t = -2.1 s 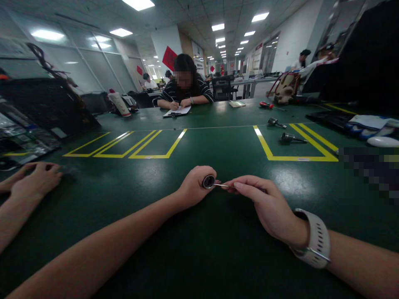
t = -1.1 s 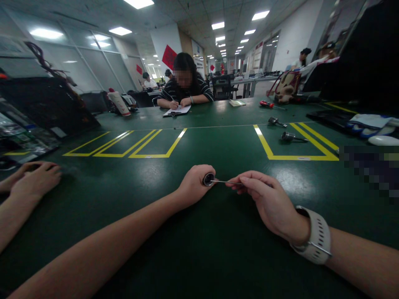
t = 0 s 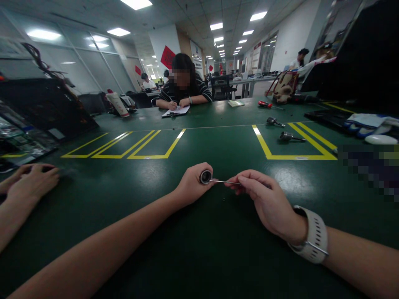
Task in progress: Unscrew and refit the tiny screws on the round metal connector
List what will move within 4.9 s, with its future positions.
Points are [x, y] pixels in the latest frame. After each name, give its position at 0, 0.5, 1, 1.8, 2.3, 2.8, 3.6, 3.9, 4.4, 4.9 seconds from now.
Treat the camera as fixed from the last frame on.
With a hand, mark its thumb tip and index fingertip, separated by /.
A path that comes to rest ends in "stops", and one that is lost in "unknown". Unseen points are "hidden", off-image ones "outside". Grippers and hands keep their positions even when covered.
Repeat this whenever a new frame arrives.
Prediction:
purple-handled screwdriver: [234, 184] [238, 184] [239, 186] [236, 184] [237, 184] [239, 182] [242, 186] [240, 185] stops
right hand: [238, 177]/[232, 180] [232, 183]/[221, 180] [233, 182]/[223, 182] [234, 180]/[225, 179] [237, 176]/[230, 179] [236, 175]/[227, 178] [234, 180]/[225, 183] [233, 179]/[224, 184] [233, 178]/[226, 183] [240, 174]/[236, 184]

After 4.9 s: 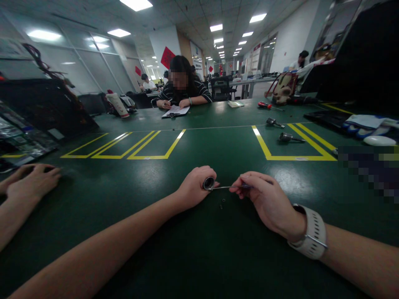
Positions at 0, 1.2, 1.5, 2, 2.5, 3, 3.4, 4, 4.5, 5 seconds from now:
purple-handled screwdriver: [238, 187] [248, 184] [245, 172] [228, 182] [200, 190] [238, 159] [265, 148] [252, 145] [266, 139] [255, 141]
round metal connector: [208, 184] [209, 190] [210, 193] [208, 194] [204, 178] [240, 155] [268, 144] hidden hidden [278, 149]
left hand: [218, 184]/[212, 186] [221, 194]/[217, 193] [226, 206]/[217, 197] [198, 161]/[204, 170] [176, 148]/[181, 156] [182, 150]/[185, 158] [186, 153]/[188, 159] stops
right hand: [240, 175]/[236, 184] [245, 169]/[246, 183] [240, 170]/[236, 168] [220, 191]/[213, 182] [205, 202]/[197, 204] [245, 169]/[237, 172] [269, 154]/[262, 158] [251, 153]/[250, 156] [262, 145]/[263, 148] [274, 136]/[274, 132]

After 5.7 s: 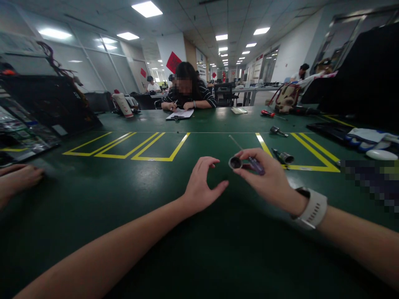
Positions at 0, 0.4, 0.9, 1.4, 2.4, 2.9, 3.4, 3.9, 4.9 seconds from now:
purple-handled screwdriver: [246, 154] [248, 178] [256, 196] [246, 189] [253, 190] [254, 191] [249, 186] [251, 185] [255, 185]
round metal connector: [236, 163] [219, 182] [221, 183] [220, 183] [223, 186] [225, 188] [222, 182] stops
left hand: [223, 181]/[219, 163] [226, 187]/[229, 175] [229, 185]/[221, 188] [228, 184]/[219, 187] [231, 190]/[224, 191] [231, 192]/[225, 192] [229, 187]/[222, 187] [229, 188]/[223, 188] [225, 189]/[222, 189]
right hand: [238, 168]/[240, 160] [239, 188]/[239, 182] [245, 189]/[246, 207] [245, 178]/[245, 195] [245, 181]/[243, 195] [246, 180]/[247, 199] [247, 177]/[247, 189] [248, 171]/[250, 185] [250, 172]/[256, 188]

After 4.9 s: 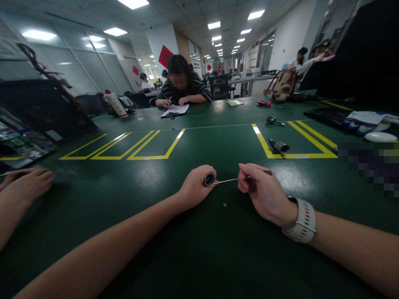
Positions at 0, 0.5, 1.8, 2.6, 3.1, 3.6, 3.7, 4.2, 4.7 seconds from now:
purple-handled screwdriver: [243, 177] [238, 193] [239, 179] [241, 179] [244, 178] [246, 181] [247, 181] [247, 181] [241, 193]
right hand: [238, 164]/[244, 180] [225, 189]/[226, 200] [235, 171]/[239, 184] [237, 170]/[241, 180] [240, 168]/[246, 180] [241, 170]/[249, 184] [241, 171]/[249, 185] [242, 170]/[246, 187] [227, 188]/[231, 203]

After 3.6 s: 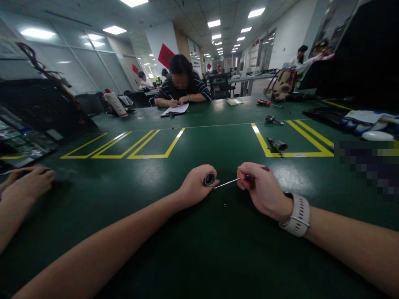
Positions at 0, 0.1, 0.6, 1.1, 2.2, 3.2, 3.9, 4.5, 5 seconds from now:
purple-handled screwdriver: [243, 178] [244, 178] [244, 178] [237, 189] [236, 175] stops
right hand: [238, 168]/[246, 181] [238, 169]/[246, 182] [239, 168]/[242, 184] [224, 185]/[228, 199] [234, 165]/[236, 179] [231, 169]/[233, 184] [233, 165]/[236, 178] [234, 166]/[239, 180] [230, 167]/[232, 181]

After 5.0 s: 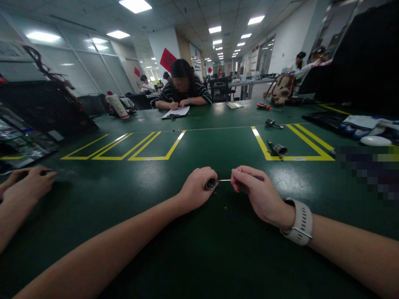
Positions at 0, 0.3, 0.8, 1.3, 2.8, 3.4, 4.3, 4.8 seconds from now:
purple-handled screwdriver: [239, 179] [239, 179] [243, 181] [242, 178] [224, 222] [229, 225] [245, 195] [241, 228]
round metal connector: [210, 184] [211, 185] [211, 184] [212, 185] [174, 175] [195, 186] [200, 192] [201, 195]
left hand: [216, 184]/[214, 186] [217, 185]/[215, 187] [218, 184]/[215, 186] [214, 184]/[215, 187] [197, 170]/[190, 174] [198, 189]/[201, 177] [198, 199]/[203, 181] [202, 199]/[204, 185]
right hand: [232, 171]/[234, 184] [235, 169]/[239, 183] [238, 171]/[245, 184] [237, 168]/[242, 181] [232, 227]/[216, 236] [238, 238]/[229, 246] [235, 187]/[240, 201] [228, 225]/[235, 238]

